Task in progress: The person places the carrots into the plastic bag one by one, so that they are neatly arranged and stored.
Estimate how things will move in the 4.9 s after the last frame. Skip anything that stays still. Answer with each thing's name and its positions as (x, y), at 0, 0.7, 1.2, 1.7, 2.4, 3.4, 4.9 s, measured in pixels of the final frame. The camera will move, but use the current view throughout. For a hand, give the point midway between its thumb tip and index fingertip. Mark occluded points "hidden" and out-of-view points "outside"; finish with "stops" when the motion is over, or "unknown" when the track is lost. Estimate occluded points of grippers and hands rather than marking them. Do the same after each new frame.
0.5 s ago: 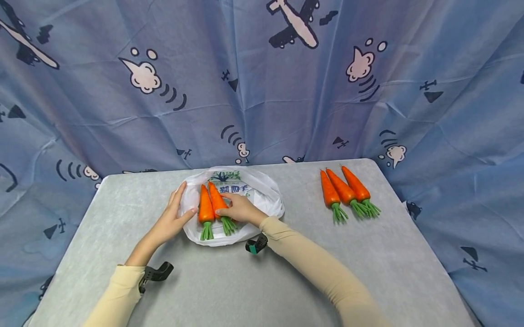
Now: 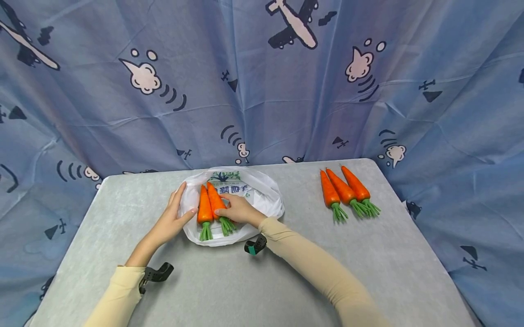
right hand: (226, 202) (225, 203) (227, 203) (231, 200) (240, 193) (279, 182) (335, 183)

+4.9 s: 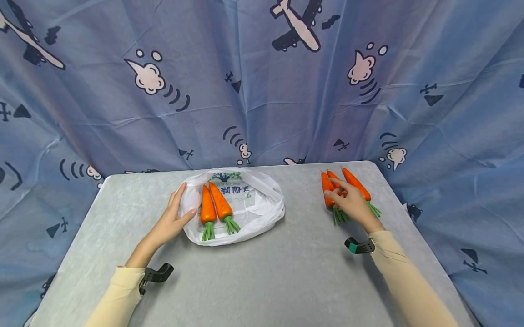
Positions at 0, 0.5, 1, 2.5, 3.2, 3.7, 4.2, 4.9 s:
orange carrot with green top: (329, 193) (329, 193) (329, 193) (328, 193) (328, 193) (325, 191) (319, 189) (308, 188)
right hand: (336, 185) (344, 186) (345, 189) (338, 193) (337, 192) (334, 191) (328, 190) (317, 190)

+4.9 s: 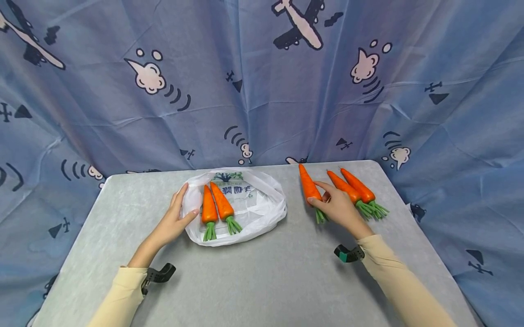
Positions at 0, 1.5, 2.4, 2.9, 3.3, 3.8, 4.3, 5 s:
orange carrot with green top: (310, 188) (283, 197) (269, 202) (262, 202) (253, 201) (246, 197) (241, 195) (237, 194)
right hand: (319, 190) (293, 199) (280, 205) (271, 204) (262, 203) (256, 198) (251, 196) (245, 194)

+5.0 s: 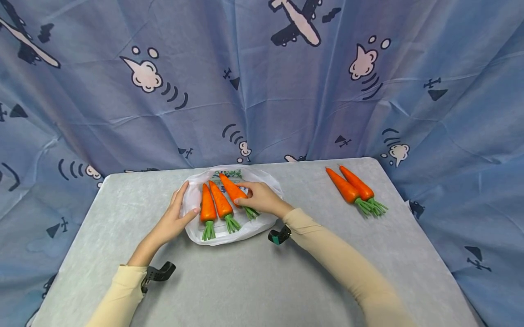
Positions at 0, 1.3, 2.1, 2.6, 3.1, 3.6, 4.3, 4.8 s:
orange carrot with green top: (235, 193) (232, 195) (229, 197) stops
right hand: (244, 192) (242, 195) (240, 199) stops

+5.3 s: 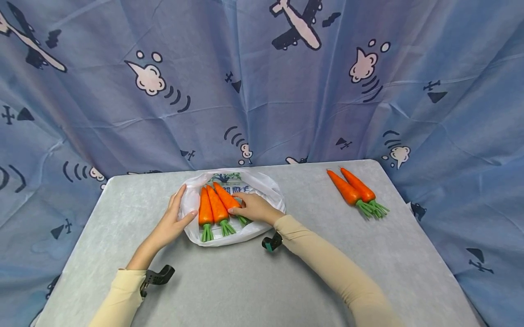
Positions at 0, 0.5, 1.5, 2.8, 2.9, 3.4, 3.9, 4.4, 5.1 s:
right hand: (239, 202) (242, 198) (256, 187) (291, 184) (293, 184) (304, 185) (315, 185) (334, 182) (354, 181)

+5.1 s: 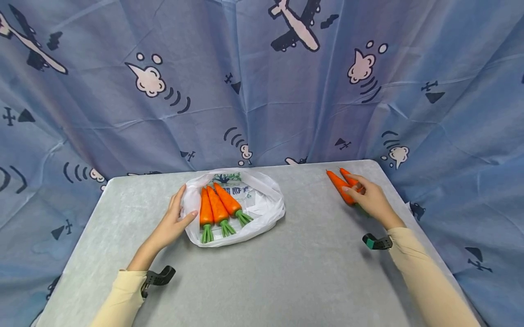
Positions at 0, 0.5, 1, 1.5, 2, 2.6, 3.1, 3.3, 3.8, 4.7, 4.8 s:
orange carrot with green top: (344, 190) (344, 190) (344, 190) (343, 189) (343, 190) (343, 189) (342, 190) (342, 190) (337, 188) (322, 187) (320, 187)
right hand: (353, 181) (362, 183) (364, 186) (360, 189) (358, 191) (354, 191) (353, 191) (352, 192) (347, 191) (332, 190) (330, 190)

